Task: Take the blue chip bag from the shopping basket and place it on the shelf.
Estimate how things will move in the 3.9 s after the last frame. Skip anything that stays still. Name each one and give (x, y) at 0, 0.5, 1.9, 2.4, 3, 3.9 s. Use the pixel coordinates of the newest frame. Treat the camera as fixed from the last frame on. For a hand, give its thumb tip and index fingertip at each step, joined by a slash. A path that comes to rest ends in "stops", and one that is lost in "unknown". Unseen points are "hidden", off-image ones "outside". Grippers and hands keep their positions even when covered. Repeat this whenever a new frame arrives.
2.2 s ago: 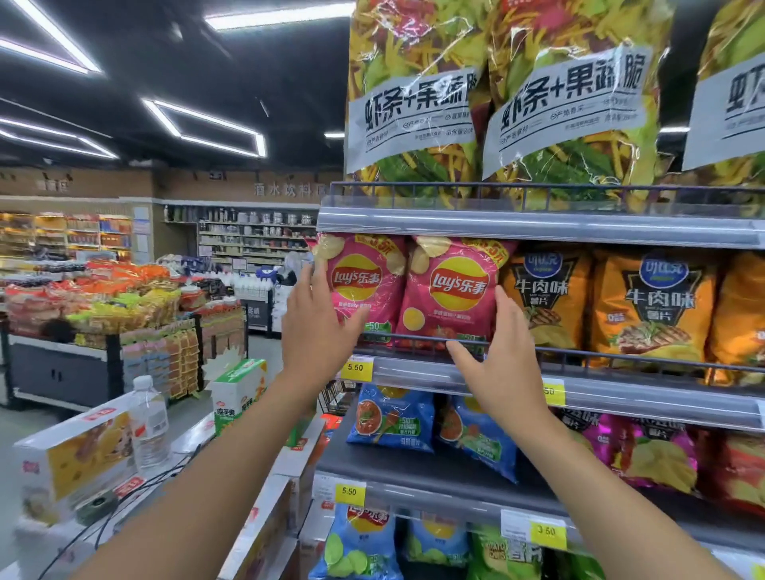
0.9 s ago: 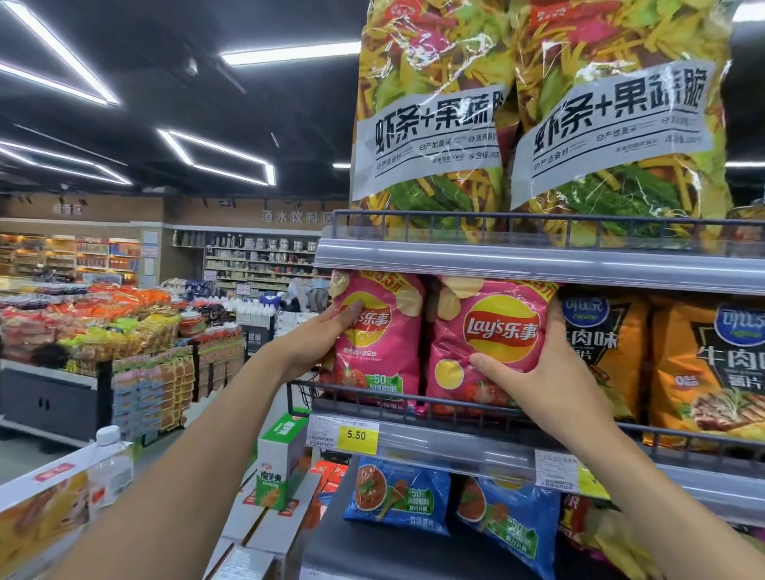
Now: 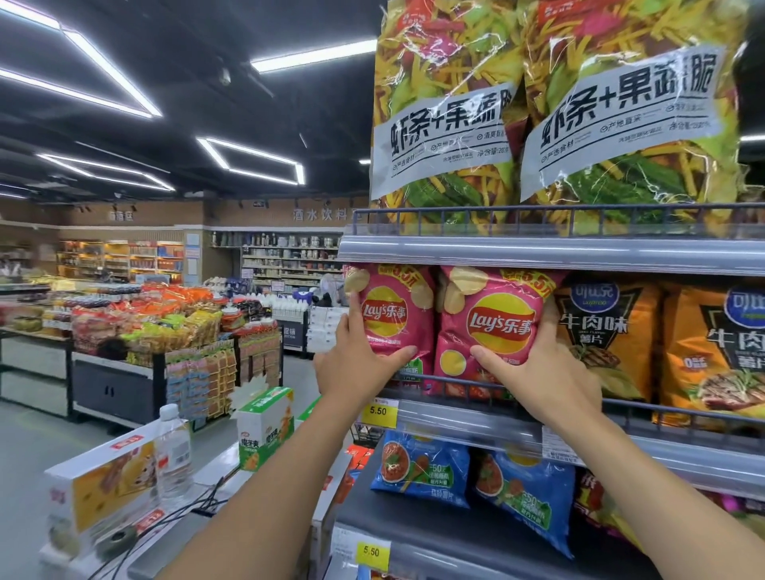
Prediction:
left hand: (417, 344)/(353, 288) (417, 349)/(353, 292) (383, 354)/(358, 329) (377, 338)/(350, 301) (382, 353)/(354, 302) (384, 405)/(353, 332)
right hand: (472, 343)/(541, 296) (473, 344)/(545, 295) (471, 347)/(538, 298) (474, 346)/(539, 301) (460, 346)/(527, 290) (509, 394)/(600, 330)

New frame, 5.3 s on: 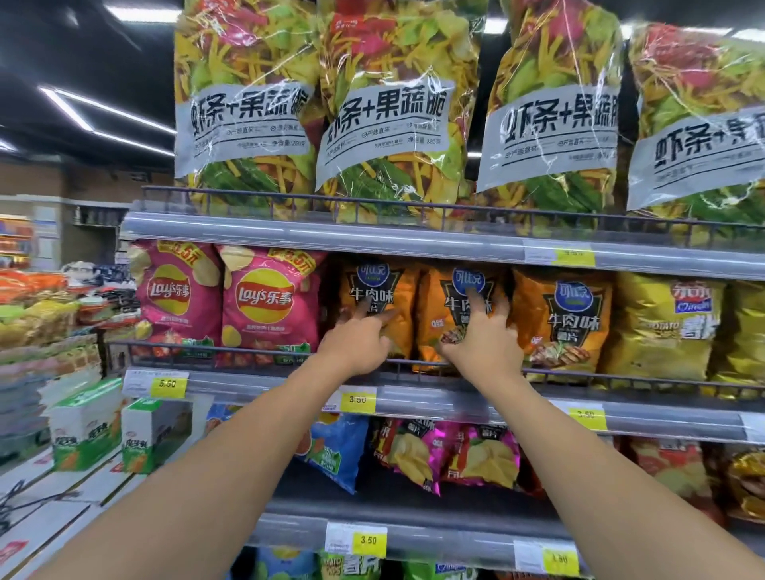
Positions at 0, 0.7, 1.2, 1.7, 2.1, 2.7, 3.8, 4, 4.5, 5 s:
left hand: (385, 336)/(400, 307) (400, 330)/(346, 309) (405, 324)/(338, 304) (397, 325)/(335, 296) (386, 324)/(325, 292) (387, 339)/(377, 324) (378, 344)/(364, 317) (386, 344)/(366, 322) (393, 346)/(381, 339) (440, 346)/(414, 318)
right hand: (434, 341)/(470, 288) (437, 340)/(471, 289) (438, 341)/(470, 289) (433, 340)/(472, 288) (442, 343)/(479, 293) (437, 343)/(476, 291) (430, 344)/(479, 280) (430, 344)/(478, 280) (433, 335)/(490, 285) (552, 352)/(587, 309)

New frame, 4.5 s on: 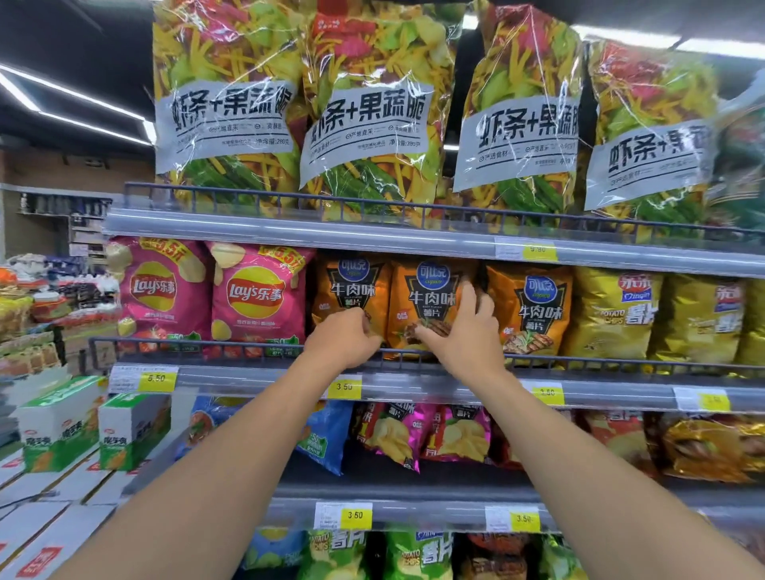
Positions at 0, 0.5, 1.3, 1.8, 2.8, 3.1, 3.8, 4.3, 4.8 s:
orange Copico beef chip bag: (531, 312) (525, 313) (506, 308) (506, 308) (511, 309) (519, 309) stops
left hand: (378, 336)/(366, 330) (421, 335)/(397, 310) (449, 335)/(410, 344) (435, 335)/(382, 323) (449, 337)/(405, 337) (449, 332)/(404, 319) (546, 411)/(502, 346) (642, 397)/(619, 342) (644, 357)/(624, 299)
right hand: (415, 325)/(466, 278) (520, 338)/(550, 299) (492, 316)/(536, 299) (493, 322)/(547, 280) (495, 321)/(564, 282) (508, 325)/(574, 293) (642, 398)/(696, 348) (735, 394)/outside (718, 352)/(756, 309)

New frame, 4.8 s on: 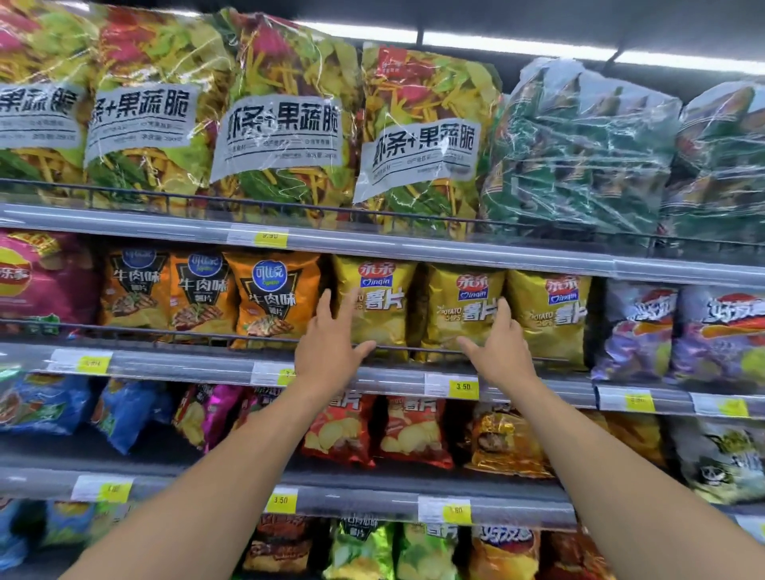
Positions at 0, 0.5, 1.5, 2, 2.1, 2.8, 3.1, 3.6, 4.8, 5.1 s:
left hand: (374, 340)/(355, 285) (388, 330)/(338, 277) (388, 327)/(341, 278) (388, 328)/(341, 278) (389, 329)/(342, 279) (382, 334)/(337, 278) (393, 343)/(368, 291) (447, 349)/(444, 310) (462, 335)/(451, 306) (467, 345)/(453, 310)
right hand: (456, 338)/(501, 298) (440, 326)/(486, 287) (441, 325)/(491, 287) (437, 326)/(488, 288) (437, 326)/(488, 289) (439, 334)/(489, 297) (467, 343)/(507, 308) (543, 349)/(590, 309) (520, 336)/(573, 303) (527, 343)/(583, 302)

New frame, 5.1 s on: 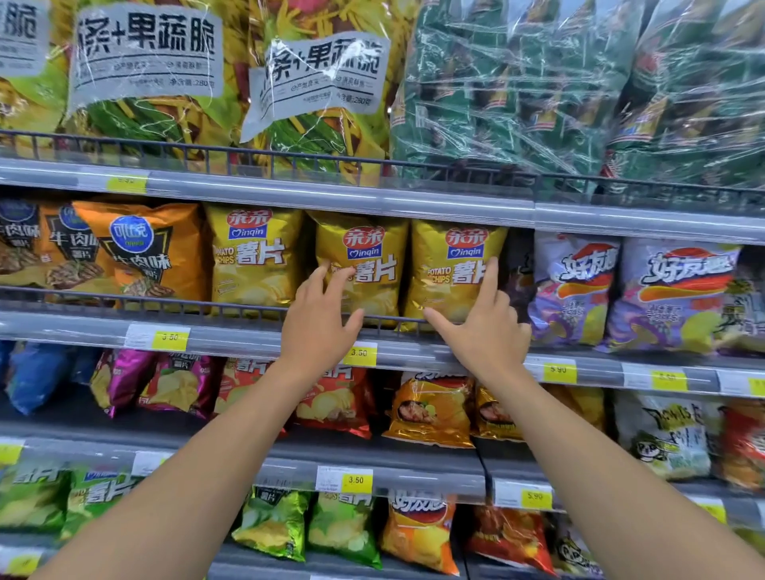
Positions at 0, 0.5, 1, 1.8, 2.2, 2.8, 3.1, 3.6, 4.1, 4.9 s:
orange chip bag with a face: (496, 414) (496, 414) (496, 414) (507, 407) stops
red potato chip bag: (243, 385) (243, 385) (243, 385) (243, 385) (243, 385) (243, 385) (243, 385) (243, 385) (257, 389) (273, 388)
left hand: (362, 307)/(349, 267) (370, 408)/(358, 361) (429, 461)/(392, 403) (437, 429)/(386, 389) (433, 419)/(387, 384) (436, 427)/(384, 382) (439, 428)/(387, 376) (335, 415)/(333, 412) (241, 406)/(212, 361) (275, 408)/(235, 382)
right hand: (427, 305)/(497, 258) (454, 402)/(515, 358) (499, 474)/(561, 438) (500, 427)/(557, 396) (494, 421)/(543, 395) (492, 425)/(541, 394) (496, 426)/(550, 395) (440, 417)/(464, 416) (321, 407)/(377, 379) (321, 410)/(370, 384)

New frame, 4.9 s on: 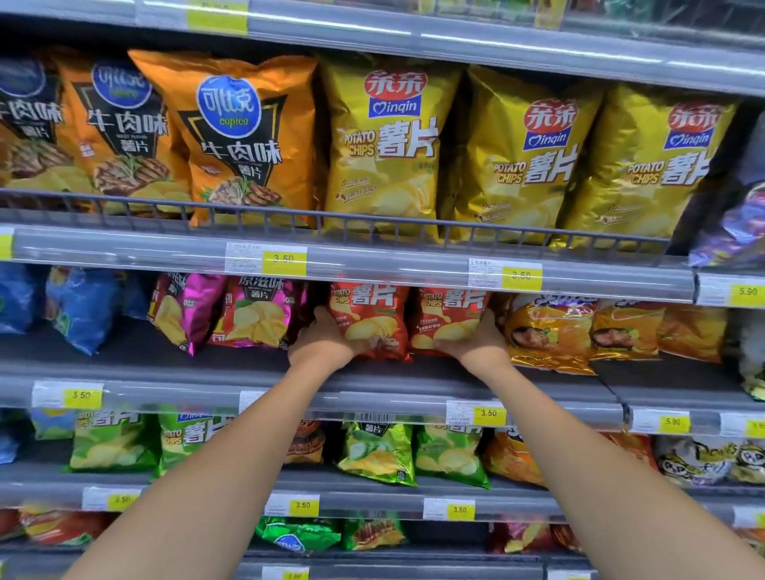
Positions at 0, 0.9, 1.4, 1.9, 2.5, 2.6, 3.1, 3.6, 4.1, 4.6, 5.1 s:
magenta chip bag: (186, 310) (186, 310) (186, 310) (186, 310) (186, 310) (186, 310) (188, 307) (201, 307) (195, 306) (207, 304) (211, 305)
magenta chip bag: (256, 311) (256, 311) (256, 311) (256, 311) (256, 311) (256, 311) (255, 309) (272, 309) (280, 307) stops
left hand: (379, 340)/(320, 313) (377, 337)/(320, 310) (368, 355)/(319, 316) (315, 410)/(287, 340) (141, 404)/(118, 342) (132, 378)/(114, 323) (176, 334)/(153, 280) (199, 332)/(152, 270) (199, 333)/(130, 277) (210, 325)/(145, 275) (211, 323)/(153, 277)
right hand: (431, 341)/(476, 312) (430, 341)/(475, 313) (458, 362)/(493, 360) (419, 404)/(447, 340) (250, 400)/(284, 328) (232, 380)/(270, 318) (237, 338)/(296, 296) (260, 328)/(314, 298) (251, 331)/(319, 293) (266, 331)/(326, 291) (263, 330)/(322, 290)

